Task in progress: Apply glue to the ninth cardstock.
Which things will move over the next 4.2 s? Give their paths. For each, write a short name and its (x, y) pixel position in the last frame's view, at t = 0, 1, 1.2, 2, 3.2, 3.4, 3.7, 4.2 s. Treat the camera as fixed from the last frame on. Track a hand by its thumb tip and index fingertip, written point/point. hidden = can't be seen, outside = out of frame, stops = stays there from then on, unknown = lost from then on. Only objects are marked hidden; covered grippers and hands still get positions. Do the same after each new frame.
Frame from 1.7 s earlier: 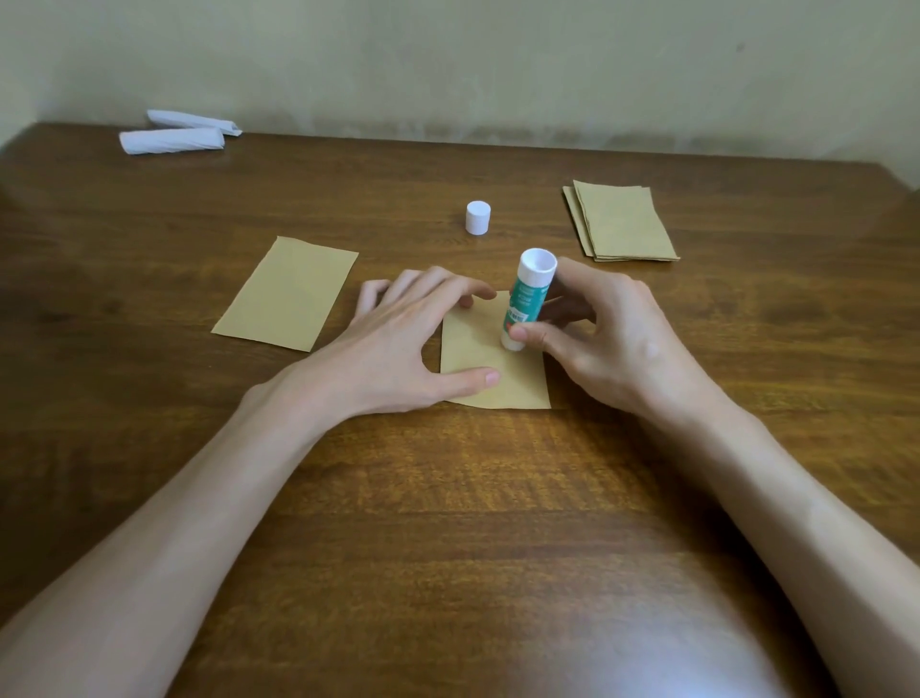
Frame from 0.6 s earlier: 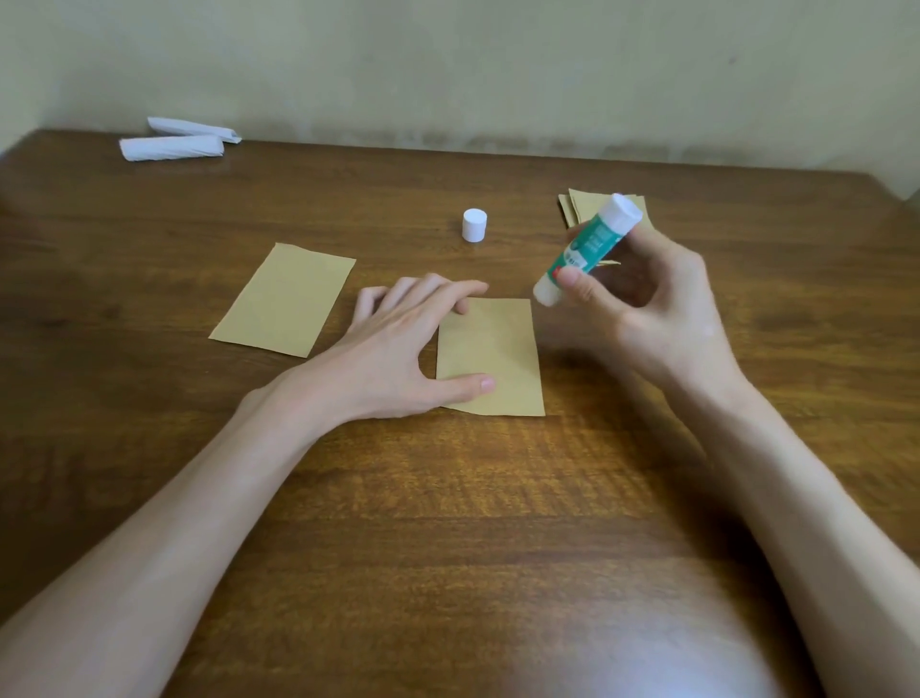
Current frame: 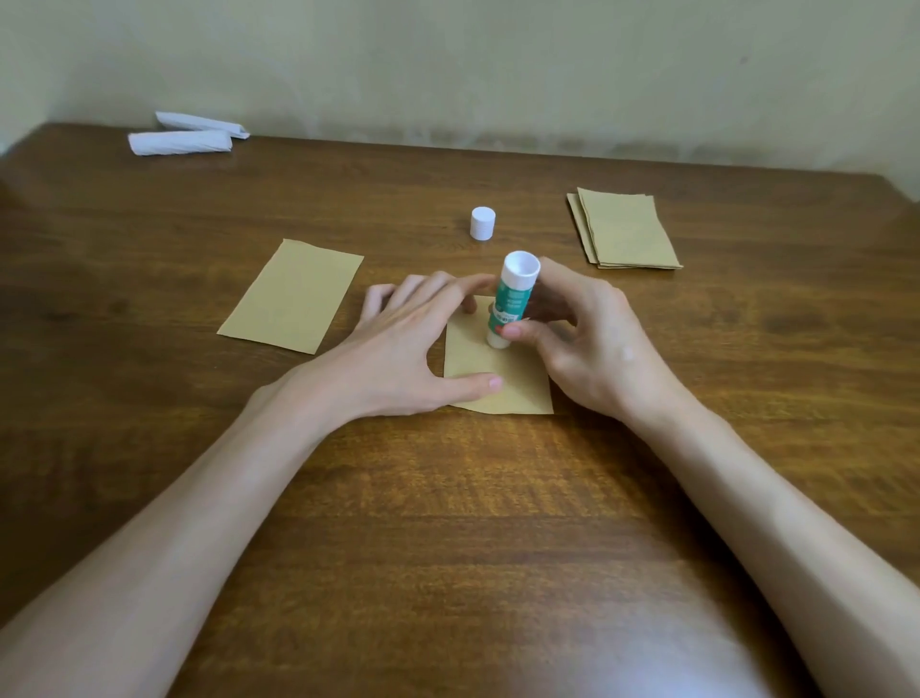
green and white glue stick: (510, 299) (548, 298) (557, 292) (508, 293) (524, 291) (535, 291) (544, 292) (561, 281)
right hand: (508, 327)/(504, 298) (542, 323)/(544, 292) (546, 312)/(554, 284) (502, 321)/(498, 288) (512, 324)/(509, 291) (513, 324)/(522, 291) (529, 324)/(530, 295) (540, 311)/(543, 273)

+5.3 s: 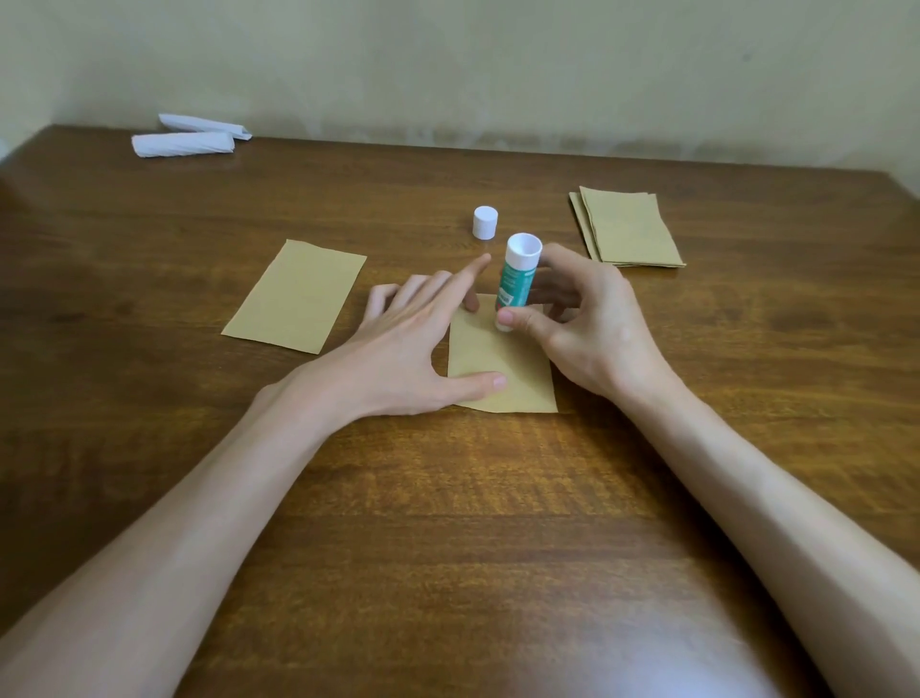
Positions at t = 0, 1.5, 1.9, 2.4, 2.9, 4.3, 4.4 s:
green and white glue stick: (515, 282) (598, 235) (510, 274) (507, 275) (522, 275) (576, 237) (548, 254)
right hand: (500, 314)/(506, 265) (569, 252)/(580, 226) (495, 294)/(495, 264) (494, 295)/(500, 270) (505, 296)/(515, 273) (556, 250)/(563, 227) (528, 276)/(538, 233)

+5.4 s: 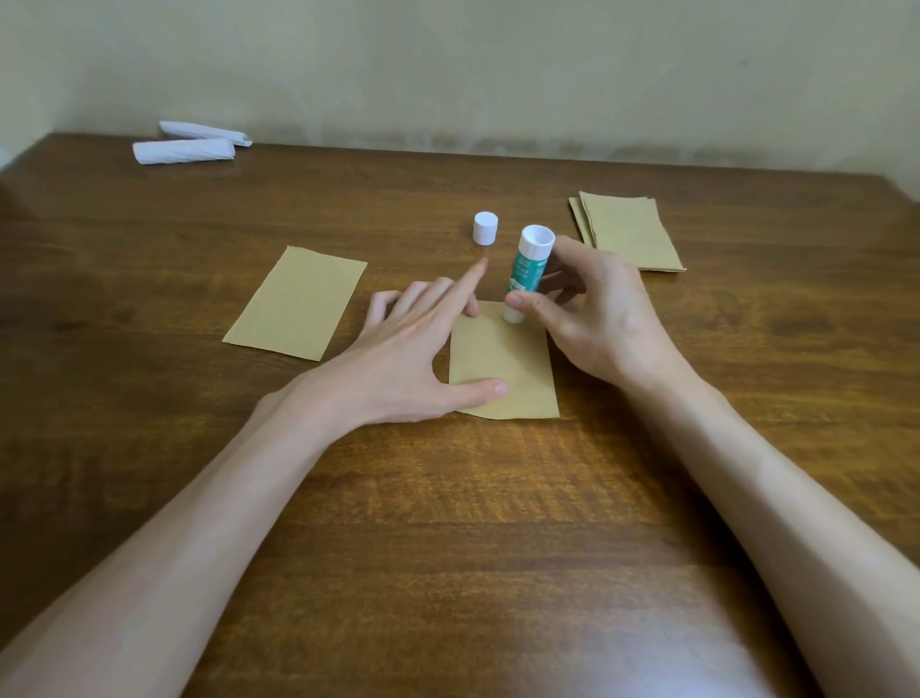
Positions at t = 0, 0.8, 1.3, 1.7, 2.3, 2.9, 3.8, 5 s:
green and white glue stick: (526, 273) (553, 274) (538, 259) (514, 271) (532, 268) (550, 269) (510, 286) (475, 350)
left hand: (504, 377)/(483, 255) (503, 376)/(483, 253) (504, 376)/(484, 254) (502, 376)/(482, 254) (503, 378)/(482, 255) (504, 377)/(482, 253) (507, 376)/(484, 244) (470, 408)/(480, 252)
right hand: (510, 297)/(526, 275) (547, 294)/(542, 262) (517, 282)/(535, 242) (512, 295)/(510, 264) (533, 291)/(526, 262) (544, 290)/(544, 260) (499, 303)/(498, 281) (469, 389)/(467, 351)

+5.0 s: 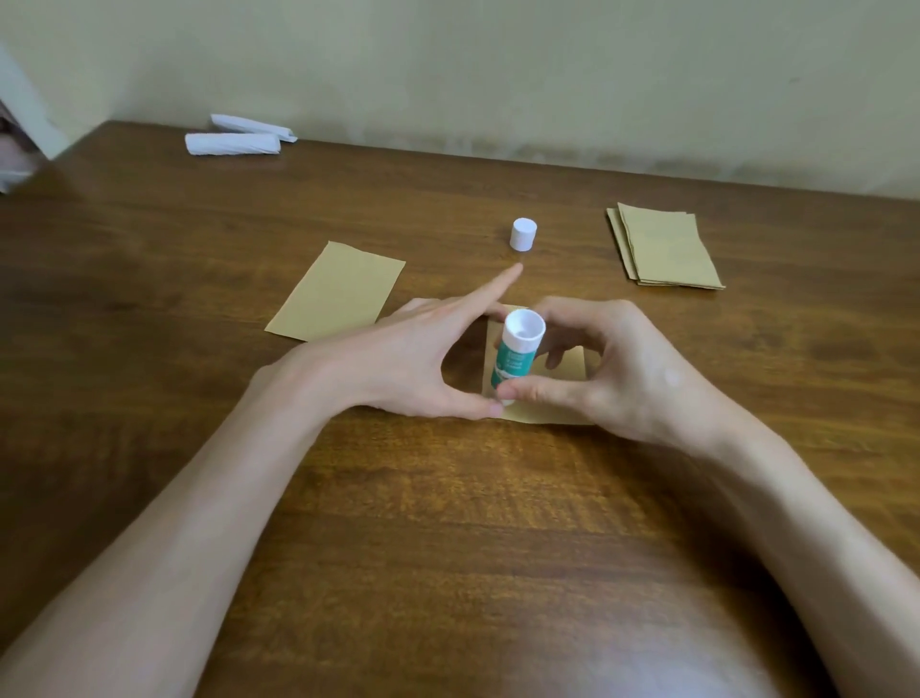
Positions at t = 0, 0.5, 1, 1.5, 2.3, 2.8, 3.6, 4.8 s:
green and white glue stick: (515, 355) (569, 282) (516, 287) (555, 250) (585, 252) (564, 294) (608, 253) (594, 347)
tan cardstock sheet: (536, 368) (539, 368) (538, 368) (540, 370) (554, 372) (536, 353) (534, 352) (529, 349)
left hand: (505, 413)/(524, 259) (502, 411)/(520, 258) (504, 414)/(503, 247) (502, 417)/(500, 250) (501, 418)/(499, 251) (508, 393)/(509, 249) stops
right hand: (507, 394)/(506, 356) (553, 315)/(545, 276) (500, 314)/(522, 272) (535, 265)/(554, 234) (567, 265)/(583, 228) (552, 321)/(569, 276) (584, 277)/(597, 242) (596, 372)/(570, 344)

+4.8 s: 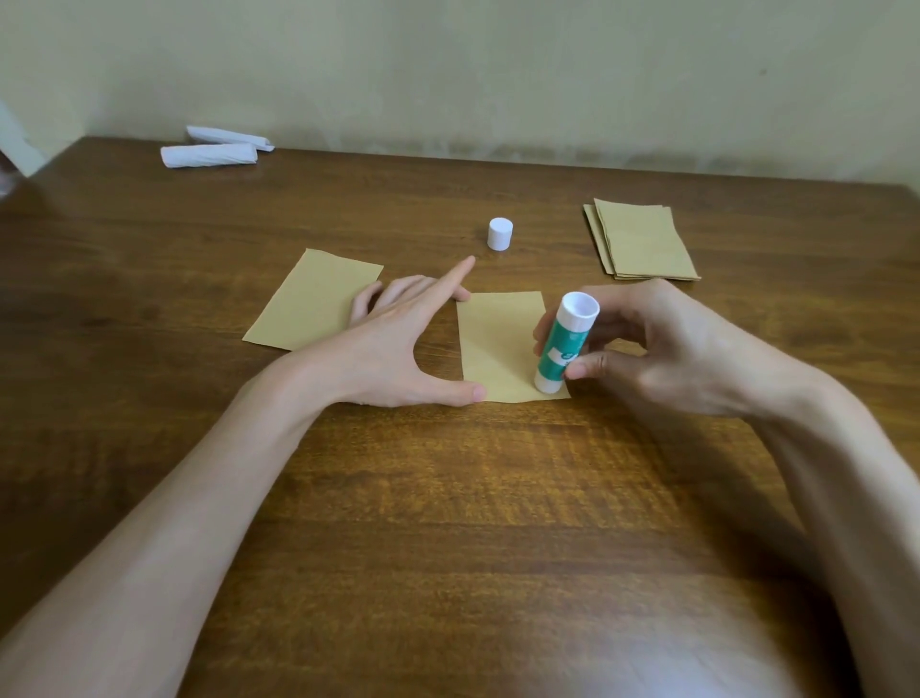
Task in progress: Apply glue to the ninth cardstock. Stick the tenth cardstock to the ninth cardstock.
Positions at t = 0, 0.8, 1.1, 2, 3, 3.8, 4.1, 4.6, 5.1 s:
green and white glue stick: (565, 343) (619, 236) (605, 250) (590, 244) (587, 227) stops
tan cardstock sheet: (313, 302) (313, 302) (313, 302) (355, 277) (392, 293) (402, 308) (432, 281) (488, 327) (528, 288)
left hand: (483, 389)/(478, 252) (481, 393)/(495, 301) (480, 379)/(467, 380) (375, 275)/(367, 236) (427, 306)/(404, 247) (440, 298)/(428, 214) (439, 235)/(419, 207) (500, 277)/(501, 257) (455, 261)/(464, 264)
right hand: (571, 367)/(544, 341) (616, 254)/(617, 242) (598, 255)/(600, 244) (576, 277)/(591, 239) (580, 269)/(600, 235) (559, 286)/(555, 281) (529, 272)/(516, 275) (527, 306)/(523, 304) (569, 283)/(564, 281)

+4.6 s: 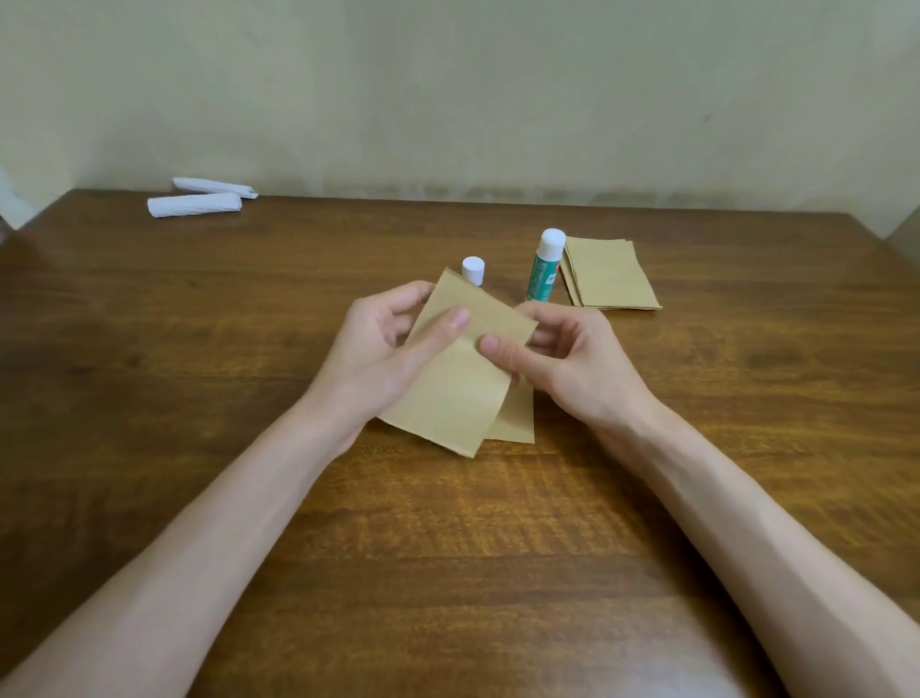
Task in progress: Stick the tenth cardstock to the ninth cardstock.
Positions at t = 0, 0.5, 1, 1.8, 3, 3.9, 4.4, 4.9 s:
tan cardstock sheet: (515, 412) (515, 412) (496, 387) (470, 422) stops
tan cardstock sheet: (457, 364) (495, 326) (545, 290) (520, 330) (471, 376) (468, 377) (464, 381) (463, 383)
left hand: (467, 317)/(468, 297) (426, 302)/(435, 304) (547, 417)/(467, 306) (450, 371)/(438, 288) (389, 328)/(395, 322) (391, 325)/(397, 318) (391, 326)/(398, 320) (423, 366)/(416, 332)
right hand: (494, 343)/(492, 340) (534, 319)/(530, 316) (584, 297)/(578, 290) (557, 331)/(561, 323) (510, 337)/(517, 342) (508, 335)/(515, 335) (503, 339)/(511, 337) (503, 343)/(510, 340)

